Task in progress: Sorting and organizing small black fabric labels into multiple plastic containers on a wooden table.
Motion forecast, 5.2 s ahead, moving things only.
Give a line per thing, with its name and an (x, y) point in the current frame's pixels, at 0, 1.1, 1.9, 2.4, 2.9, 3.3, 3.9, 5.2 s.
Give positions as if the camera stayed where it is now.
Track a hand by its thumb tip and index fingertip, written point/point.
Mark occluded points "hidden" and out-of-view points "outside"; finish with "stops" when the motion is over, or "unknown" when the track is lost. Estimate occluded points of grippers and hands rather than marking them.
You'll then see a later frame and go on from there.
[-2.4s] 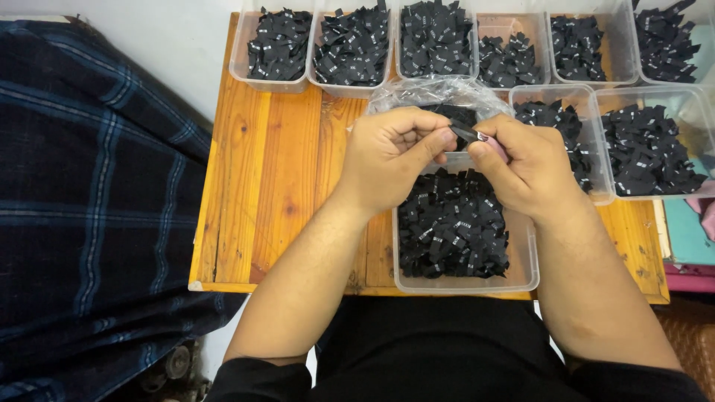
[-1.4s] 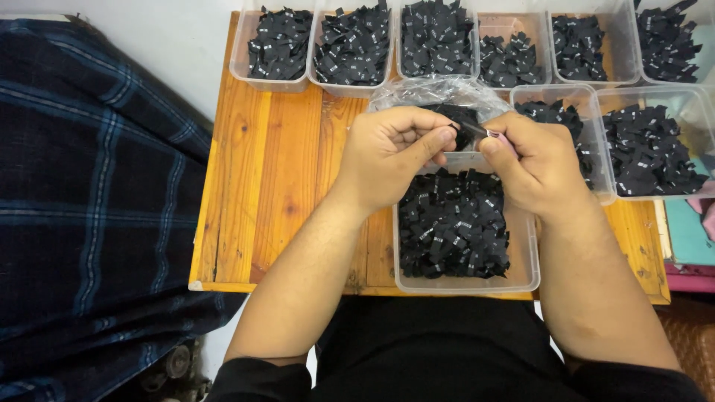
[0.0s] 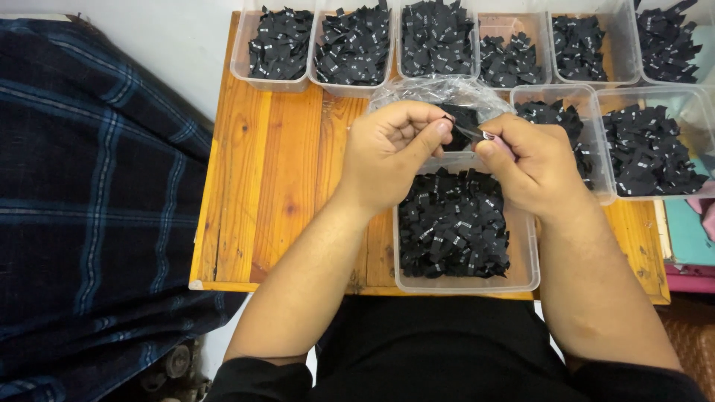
small black fabric label: (449, 119) (452, 119) (451, 119) (452, 120) (453, 120) (457, 125) (456, 126) (457, 139)
left hand: (443, 121)/(448, 114) (446, 126)/(449, 118) (446, 125)/(449, 118) (447, 127)/(451, 119) (447, 128)/(452, 119) (452, 131)/(456, 122) (452, 131)/(455, 124) (449, 140)/(455, 138)

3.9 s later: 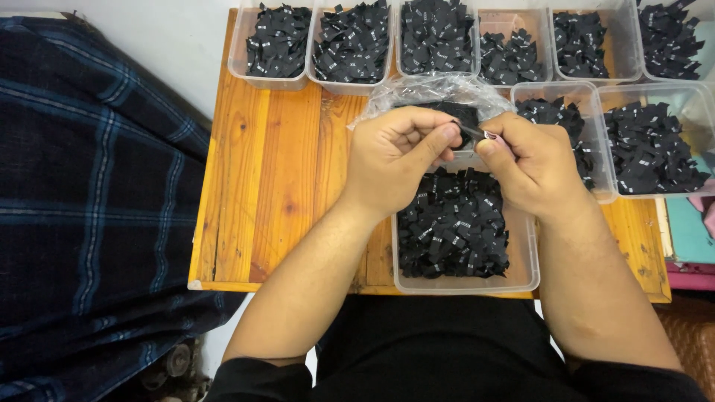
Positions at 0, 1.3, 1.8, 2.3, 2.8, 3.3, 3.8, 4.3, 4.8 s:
pink-handled thread snips: (489, 135) (488, 138) (492, 128) (487, 123) (490, 118) (500, 113) (501, 121) (511, 120) (508, 123)
small black fabric label: (456, 124) (456, 137) (452, 126) (441, 116) (423, 112) (435, 116) (456, 125) (464, 129) (468, 133)
left hand: (452, 129)/(455, 123) (449, 139)/(455, 137) (451, 128)/(451, 121) (440, 115)/(444, 107) (426, 114)/(434, 93) (433, 115)/(432, 99) (448, 124)/(453, 109) (451, 123)/(465, 107) (460, 134)/(465, 128)
right hand: (485, 135)/(480, 148) (486, 135)/(480, 149) (485, 129)/(484, 137) (475, 130)/(489, 125) (479, 124)/(491, 117) (495, 117)/(491, 116) (471, 140)/(477, 125) (482, 126)/(486, 128) (482, 127)/(482, 126)

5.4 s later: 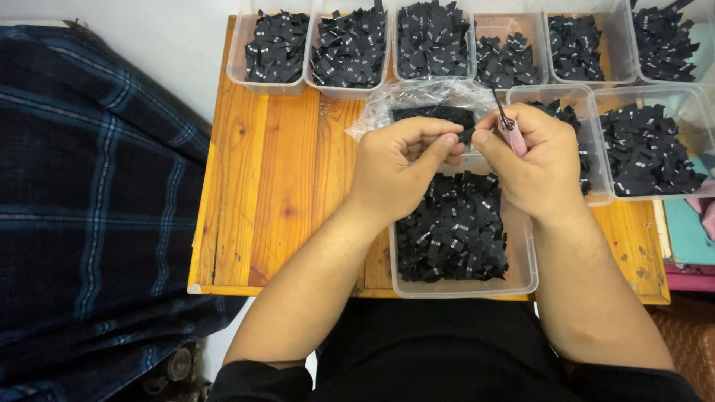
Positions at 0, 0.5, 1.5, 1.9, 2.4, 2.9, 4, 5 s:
pink-handled thread snips: (507, 124) (492, 125) (494, 132) (487, 134) (480, 135) (491, 131) (518, 132) (633, 144)
small black fabric label: (466, 135) hidden hidden hidden hidden hidden (475, 130) (598, 140)
left hand: (451, 138)/(460, 130) (404, 108)/(411, 87) (406, 122)/(434, 126) (450, 128)/(434, 105) (431, 111)/(428, 102) (428, 118)/(439, 116) (454, 153)/(466, 101) (446, 192)/(474, 173)
right hand: (478, 130)/(479, 127) (490, 137)/(489, 109) (493, 137)/(498, 127) (483, 148)/(463, 143) (476, 150)/(477, 115) (474, 148)/(473, 146) (491, 128)/(492, 121) (604, 149)/(599, 147)

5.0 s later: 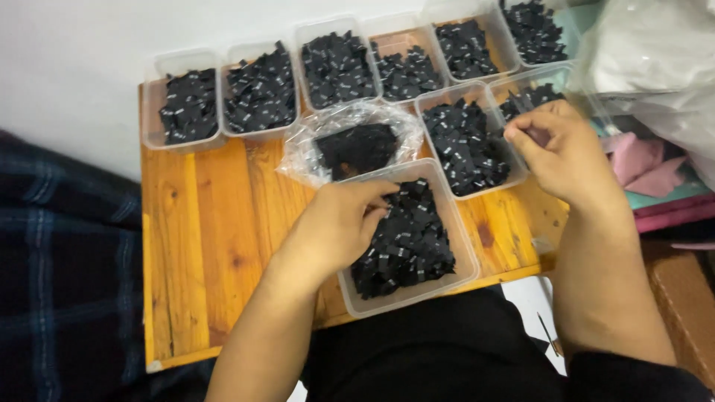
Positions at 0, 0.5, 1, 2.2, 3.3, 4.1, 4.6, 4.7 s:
pink-handled thread snips: (534, 127) (449, 140) (411, 130) (400, 131) (428, 127) (510, 107) (432, 164) (431, 165)
small black fabric label: hidden (387, 189) (380, 178) (363, 156) (388, 143) hidden hidden hidden
left hand: (378, 208)/(400, 185) (382, 201)/(392, 177) (375, 189)/(381, 167) (356, 161)/(360, 140) (368, 165)/(365, 147) (386, 220)/(408, 188) (393, 216)/(399, 176) (394, 216)/(400, 176)
right hand: (511, 137)/(508, 135) (423, 196)/(409, 176) (389, 169)/(390, 167) (374, 143)/(371, 138) (399, 136)/(399, 130) (476, 136)/(475, 121) (422, 212)/(418, 200) (422, 209)/(419, 203)

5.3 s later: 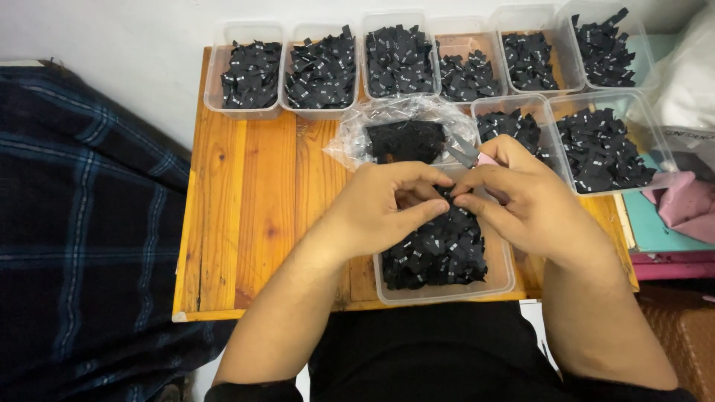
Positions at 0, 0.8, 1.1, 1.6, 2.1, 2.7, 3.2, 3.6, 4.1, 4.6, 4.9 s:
pink-handled thread snips: (479, 159) (485, 151) (490, 153) (479, 150) (478, 149) (495, 149) (471, 132) (462, 114) (464, 116) (446, 143) (448, 153)
small black fabric label: (447, 194) (446, 188) (444, 183) (445, 187) (441, 185) (461, 172) (438, 157) (425, 148) (422, 148) (404, 132) (405, 133)
left hand: (444, 205)/(454, 182) (438, 189)/(442, 183) (437, 186)/(436, 183) (429, 191)/(442, 163) (434, 184)/(438, 158) (454, 192)/(456, 153) (431, 163)/(427, 156) (420, 152)/(424, 134) (423, 151)/(427, 141) (398, 133)/(401, 132) (398, 136)/(403, 132)
right hand: (460, 199)/(456, 194) (454, 188)/(455, 181) (457, 183)/(455, 175) (452, 196)/(448, 177) (454, 180)/(455, 185) (470, 175)/(472, 182) (449, 168)/(447, 160) (433, 150)/(435, 147) (433, 149)/(435, 147) (450, 152)/(456, 114) (437, 165)/(433, 141)

